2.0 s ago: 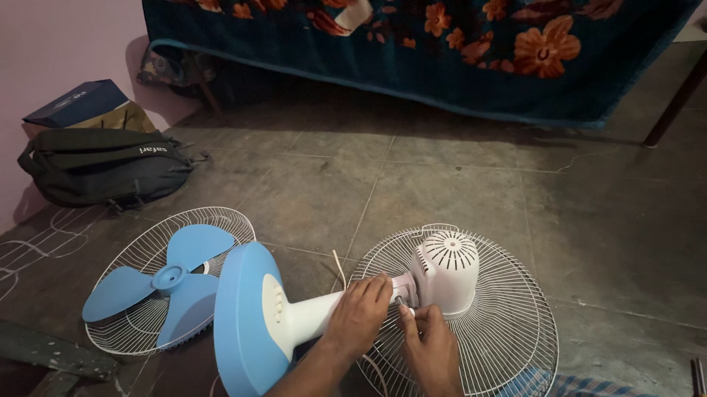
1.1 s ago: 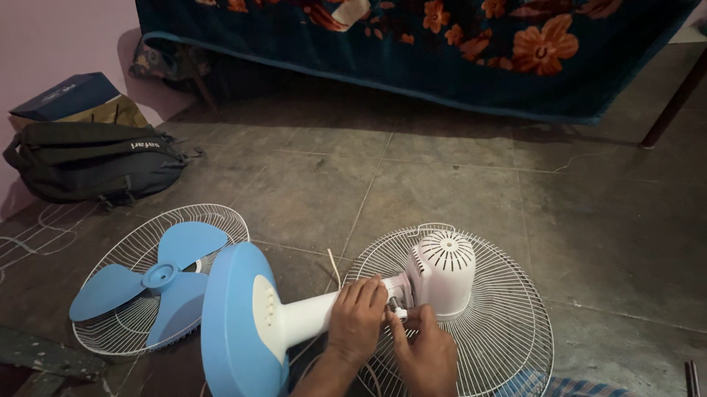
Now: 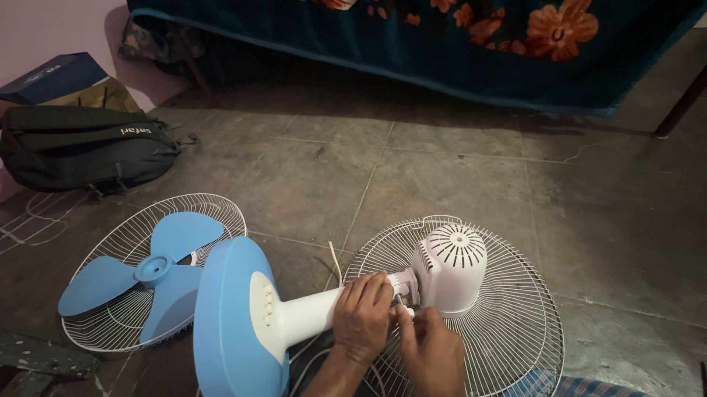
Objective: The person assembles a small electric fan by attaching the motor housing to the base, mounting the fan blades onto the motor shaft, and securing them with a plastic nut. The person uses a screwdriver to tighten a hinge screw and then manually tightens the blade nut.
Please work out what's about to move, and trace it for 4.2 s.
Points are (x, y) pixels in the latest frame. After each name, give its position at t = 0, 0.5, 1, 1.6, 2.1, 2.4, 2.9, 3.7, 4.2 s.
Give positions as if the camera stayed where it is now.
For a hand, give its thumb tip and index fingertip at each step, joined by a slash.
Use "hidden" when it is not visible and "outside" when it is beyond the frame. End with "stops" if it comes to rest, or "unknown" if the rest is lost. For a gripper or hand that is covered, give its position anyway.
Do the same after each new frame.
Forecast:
left hand: (396, 303)/(387, 285) (396, 308)/(391, 290) (382, 311)/(389, 269) (381, 309)/(384, 269) (380, 308)/(385, 268) (380, 308)/(385, 267) (374, 311)/(383, 277) stops
right hand: (401, 311)/(415, 318) (398, 320)/(417, 321) (389, 323)/(418, 308) (409, 305)/(398, 327) (418, 302)/(386, 338) (401, 323)/(418, 314) (397, 310)/(409, 315) (396, 319)/(411, 310) (405, 305)/(402, 320)

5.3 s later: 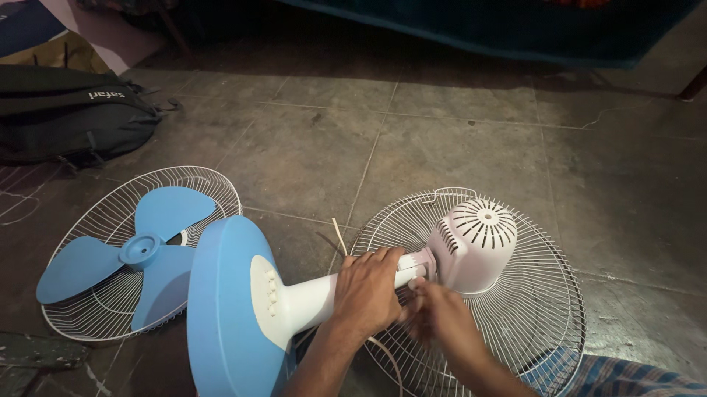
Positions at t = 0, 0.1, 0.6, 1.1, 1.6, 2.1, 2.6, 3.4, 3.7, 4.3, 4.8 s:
blue and white table fan body with rear grille: (382, 276) (382, 276) (383, 274) (384, 274) (383, 270) (379, 260) (384, 261) (385, 259) (379, 254) (382, 257) (385, 262)
hinge screw with white plastic knob: (415, 283) (415, 283) (418, 280) (418, 282) (418, 276) (418, 259) stops
green and yellow screwdriver: hidden hidden hidden hidden hidden hidden outside (466, 303) (443, 313) stops
left hand: (399, 305)/(396, 259) (404, 302)/(399, 256) (390, 285)/(402, 252) (389, 286)/(402, 251) (396, 286)/(401, 249) (394, 272)/(403, 239) (391, 283)/(399, 243) (381, 284)/(386, 243) (394, 259)/(391, 227) (394, 255)/(396, 229) (396, 237)/(385, 221)
right hand: (426, 281)/(406, 294) (423, 280)/(400, 297) (412, 295)/(431, 287) (415, 285)/(416, 298) (415, 280)/(422, 289) (561, 283)/(566, 283) outside (472, 322)/(481, 304) (444, 330)/(452, 313) (449, 321)/(457, 310) (447, 325)/(454, 311)

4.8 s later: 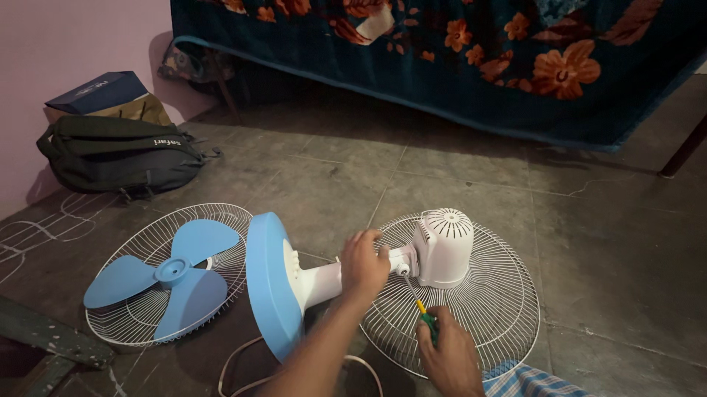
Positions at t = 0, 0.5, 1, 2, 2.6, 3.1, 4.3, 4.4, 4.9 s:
left hand: (386, 247)/(378, 234) (384, 257)/(376, 239) (395, 257)/(394, 248) (397, 260)/(391, 247) stops
right hand: (421, 321)/(429, 313) (420, 324)/(428, 313) (422, 320)/(414, 329) (417, 327)/(430, 321) (420, 320)/(421, 326) (412, 315)/(423, 321) (416, 321)/(433, 315) (418, 324)/(433, 320) (427, 315)/(424, 324)

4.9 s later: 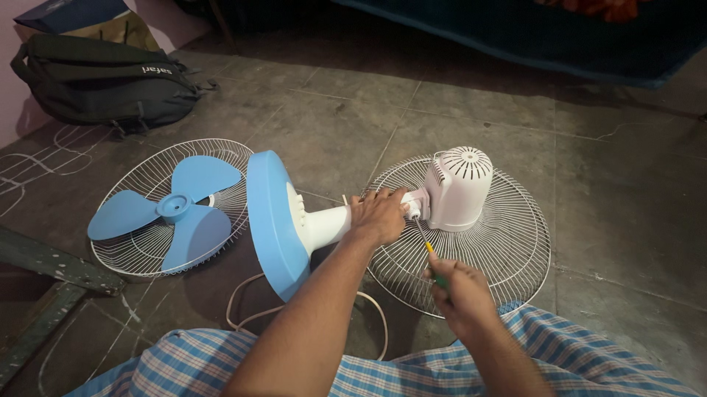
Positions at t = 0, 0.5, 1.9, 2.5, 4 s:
left hand: (406, 208)/(404, 189) (405, 210)/(404, 190) (406, 210)/(403, 190) (406, 209)/(403, 190) (384, 267)/(365, 203)
right hand: (437, 258)/(433, 268) (436, 270)/(449, 266) (441, 258)/(427, 268) (429, 259)/(443, 269) (444, 268)/(456, 265)

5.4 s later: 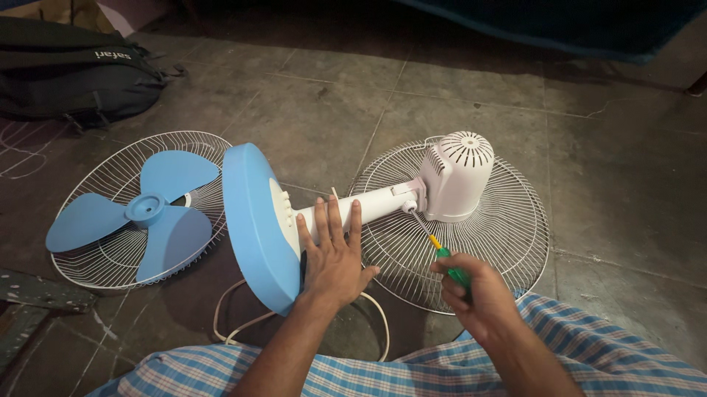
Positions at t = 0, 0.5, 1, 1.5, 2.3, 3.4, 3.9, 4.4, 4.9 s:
right hand: (445, 260)/(440, 265) (429, 261)/(448, 259) (444, 253)/(441, 259) (432, 263)/(446, 257) (439, 258)/(448, 241) (430, 257)/(447, 259) (429, 260)/(440, 251) (428, 254)/(446, 257) (429, 249)/(437, 258)

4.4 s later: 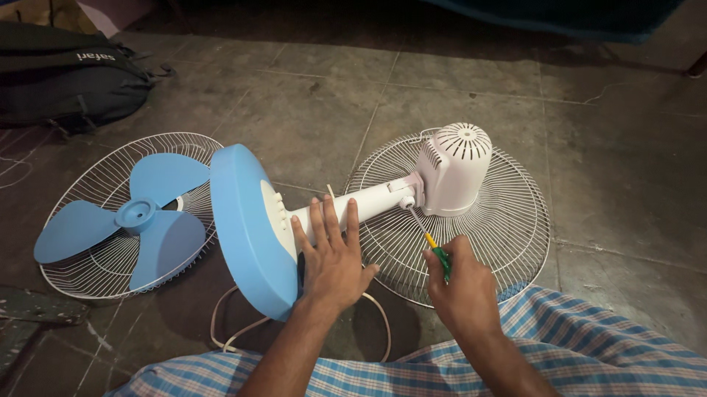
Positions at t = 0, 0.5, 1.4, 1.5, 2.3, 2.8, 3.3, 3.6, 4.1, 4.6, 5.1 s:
green and yellow screwdriver: (433, 245) (430, 244) (431, 244) (431, 244) (437, 243) (429, 249) (433, 248) (443, 246) (474, 239) (559, 226) (692, 245)
left hand: (376, 268)/(346, 200) (379, 267)/(347, 203) (379, 267)/(347, 204) (379, 267)/(347, 204) (403, 197)/(389, 175) (399, 200)/(392, 176) (399, 233)/(386, 184) (424, 250)/(396, 207) (483, 260)/(465, 218) (575, 259)/(558, 217) outside/(698, 245)
right hand: (428, 254)/(446, 256) (429, 248)/(437, 257) (440, 245)/(440, 257) (441, 244)/(441, 257) (433, 253)/(442, 245) (423, 253)/(426, 254) (426, 254)/(437, 250) (437, 251)/(434, 256) (494, 237)/(471, 245) (576, 242)/(548, 228) (696, 262)/(686, 247)

